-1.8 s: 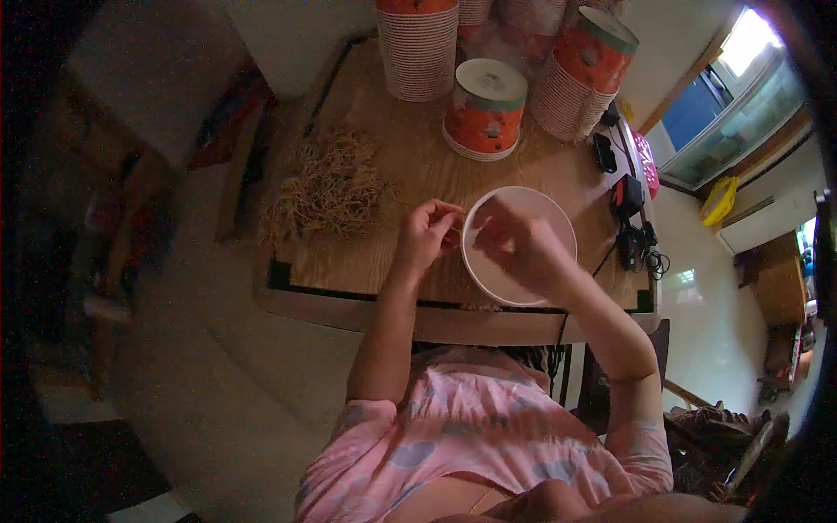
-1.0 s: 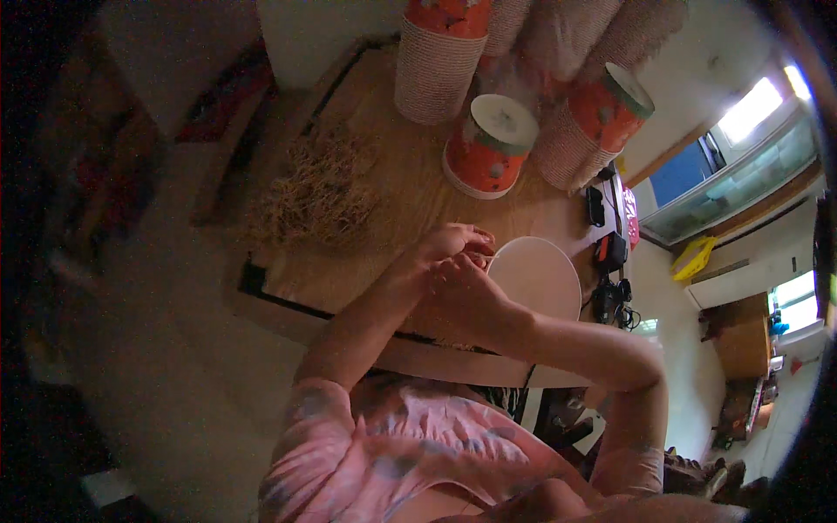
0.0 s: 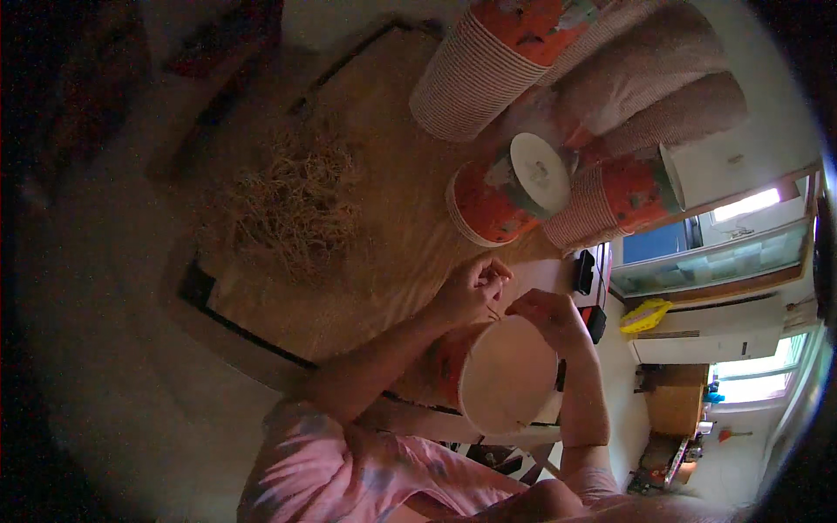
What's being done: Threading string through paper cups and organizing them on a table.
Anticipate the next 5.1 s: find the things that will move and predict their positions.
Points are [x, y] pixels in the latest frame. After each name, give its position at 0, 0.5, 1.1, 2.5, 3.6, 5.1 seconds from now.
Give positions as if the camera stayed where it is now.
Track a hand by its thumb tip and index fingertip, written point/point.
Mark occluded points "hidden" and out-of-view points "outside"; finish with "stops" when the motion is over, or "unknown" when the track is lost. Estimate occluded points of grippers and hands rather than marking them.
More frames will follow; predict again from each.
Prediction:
left hand: [505, 281]/[507, 277] [504, 289]/[502, 290] [504, 299]/[501, 298] [511, 305]/[509, 309] [507, 298]/[498, 301] [506, 290]/[505, 298]
right hand: [517, 314]/[511, 313] [507, 310]/[498, 301] [511, 317]/[498, 313] [519, 297]/[514, 286] [518, 294]/[522, 291] [519, 295]/[520, 293]

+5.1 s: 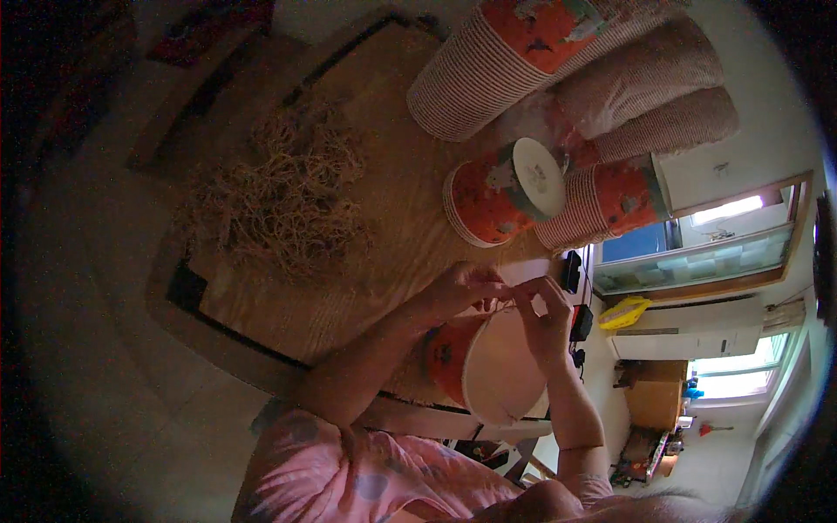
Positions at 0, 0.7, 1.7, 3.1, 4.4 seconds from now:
left hand: [505, 289]/[503, 297] [502, 289]/[505, 289] [503, 290]/[502, 286] [499, 297]/[498, 292] [488, 288]/[487, 291]
right hand: [518, 295]/[519, 293] [523, 303]/[519, 291] [513, 285]/[511, 281] [506, 300]/[510, 296] [499, 295]/[503, 291]

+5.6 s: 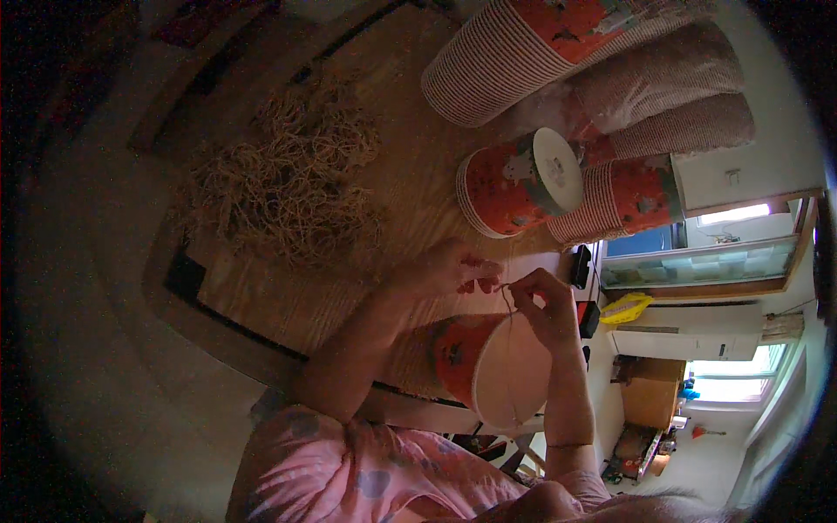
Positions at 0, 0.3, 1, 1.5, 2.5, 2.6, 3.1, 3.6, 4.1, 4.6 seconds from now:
piece of tan string: [509, 301] [509, 301] [515, 292] [521, 292] [526, 285] [523, 283] [516, 293] [523, 280] [517, 289] [513, 288]
left hand: [496, 279]/[493, 285] [498, 284]/[496, 285] [502, 273]/[499, 267] [506, 267]/[505, 267] [517, 307]/[520, 298] [515, 301]/[514, 296] [521, 279]/[516, 281] stops
right hand: [513, 293]/[516, 290] [514, 288]/[517, 284] [518, 286]/[523, 286] [536, 275]/[540, 274] [535, 266]/[533, 266] [534, 268]/[531, 269] [530, 272]/[527, 273] [541, 276]/[539, 278] [537, 269]/[532, 266] [534, 276]/[533, 267]

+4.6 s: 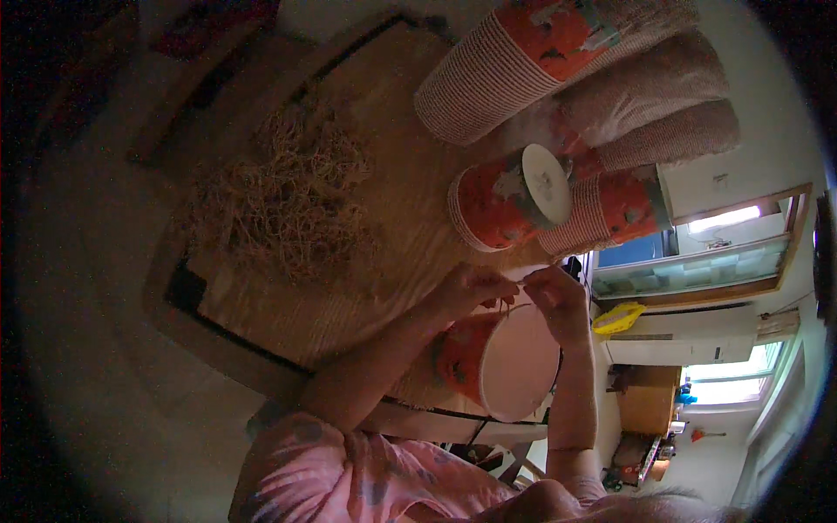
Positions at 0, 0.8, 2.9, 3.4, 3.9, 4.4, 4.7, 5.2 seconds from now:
piece of tan string: [509, 301] [513, 300] [517, 296] [525, 304] [518, 312] stops
left hand: [511, 289]/[514, 291] [512, 283]/[515, 290] [513, 291]/[514, 289] [516, 307]/[516, 305] [517, 307]/[512, 306] [517, 333]/[506, 322] [519, 307]/[517, 311] [520, 311]/[517, 311]
right hand: [528, 289]/[528, 280] [533, 292]/[537, 278] [548, 282]/[552, 275] [580, 286]/[580, 280] [528, 309]/[526, 306] stops

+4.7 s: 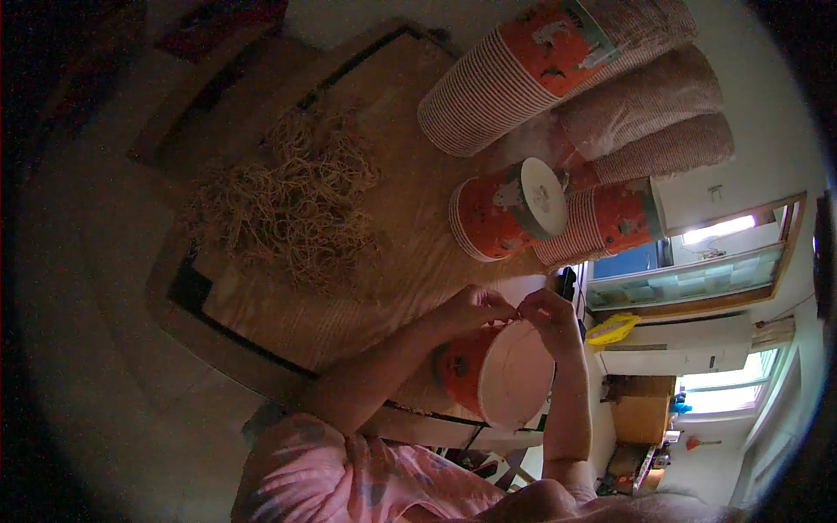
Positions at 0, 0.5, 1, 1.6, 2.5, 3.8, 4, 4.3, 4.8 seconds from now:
orange printed paper cup: [500, 371] [500, 371] [500, 371] [500, 371] [505, 382] [607, 462] [615, 458] [614, 459] [591, 468]
piece of tan string: [515, 322] [516, 322] [517, 321] [519, 326] [508, 343] [540, 419] [541, 415] [546, 423] [545, 444]
left hand: [514, 312]/[512, 316] [516, 316]/[512, 317] [519, 325]/[511, 320] [521, 325]/[514, 321] [523, 329]/[505, 327] [529, 437]/[553, 428] [533, 439]/[555, 428] [531, 446]/[553, 438] [512, 448]/[537, 443]
right hand: [523, 312]/[522, 308] [523, 313]/[523, 311] [529, 307]/[529, 306] [526, 308]/[528, 307] [524, 309]/[526, 308] [568, 410]/[571, 406] [563, 409]/[567, 405] [572, 403]/[575, 401] [562, 433]/[564, 431]

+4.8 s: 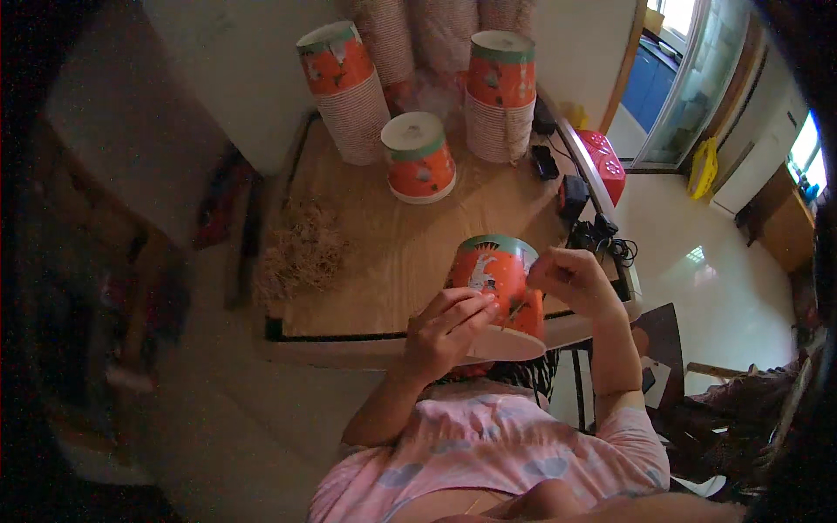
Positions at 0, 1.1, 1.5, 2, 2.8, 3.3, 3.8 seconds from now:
orange printed paper cup: [496, 295] [483, 306] [472, 300] [507, 194] [494, 32] [492, 54] [492, 58]
piece of tan string: [518, 307] [492, 324] [491, 333] hidden hidden hidden hidden
left hand: [479, 326]/[492, 307] [465, 329]/[476, 312] [461, 340]/[471, 322] [465, 266]/[476, 246] [495, 139]/[499, 117] [490, 139]/[496, 110] [491, 130]/[495, 109]
right hand: [533, 285]/[534, 282] [506, 329]/[501, 314] [516, 279]/[507, 247] [567, 191]/[557, 135] [535, 39]/[524, 10] [526, 62]/[508, 38] [523, 72]/[505, 44]

